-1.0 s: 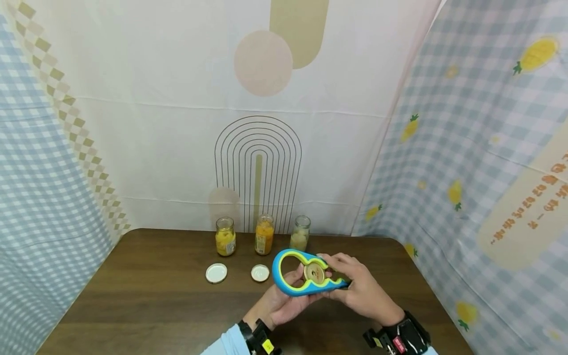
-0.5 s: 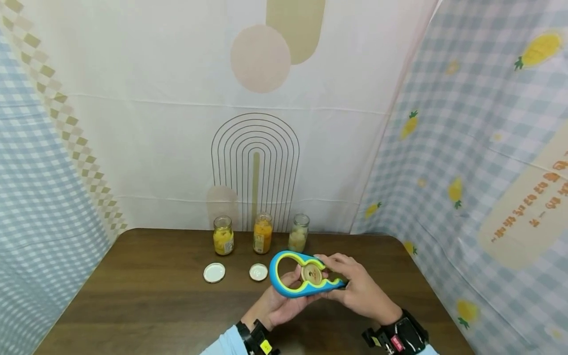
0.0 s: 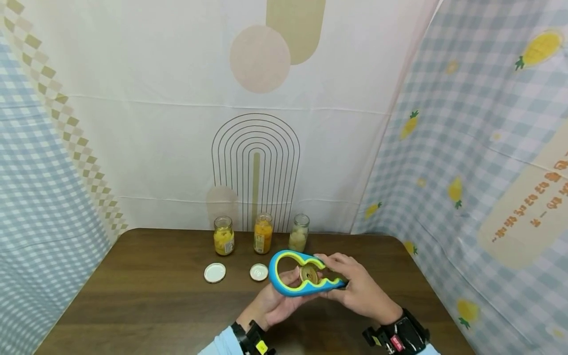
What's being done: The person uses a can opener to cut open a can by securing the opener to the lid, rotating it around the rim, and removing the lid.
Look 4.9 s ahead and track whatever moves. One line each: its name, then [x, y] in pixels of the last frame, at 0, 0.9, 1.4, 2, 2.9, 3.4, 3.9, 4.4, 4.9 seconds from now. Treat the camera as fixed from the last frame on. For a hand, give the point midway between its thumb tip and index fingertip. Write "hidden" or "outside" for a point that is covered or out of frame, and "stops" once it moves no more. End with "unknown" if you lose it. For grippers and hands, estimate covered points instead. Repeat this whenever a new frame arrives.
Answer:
blue and green jar opener: [306, 274] [332, 267] [333, 263] [341, 265] [346, 271] stops
small gold jar lid with white inside: [309, 275] [268, 311] [266, 321] [262, 321] [288, 311] [296, 298] [301, 278] stops
left hand: [311, 264] [279, 305] [278, 317] [274, 318] [296, 314] [305, 300] [308, 280] [310, 275] [310, 275]
right hand: [319, 273] [343, 269] [345, 268] [351, 269] [356, 275] stops

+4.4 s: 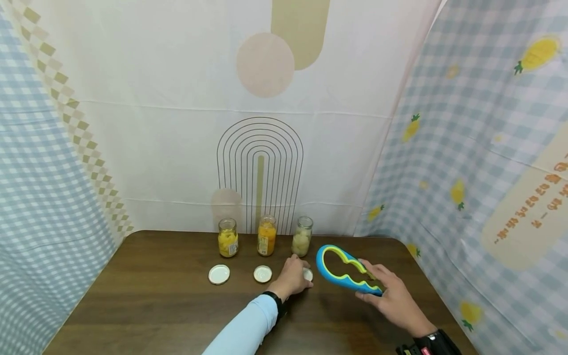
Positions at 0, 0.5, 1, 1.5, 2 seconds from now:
left hand: [314, 276] [314, 276] [308, 281] [298, 305] [278, 321]

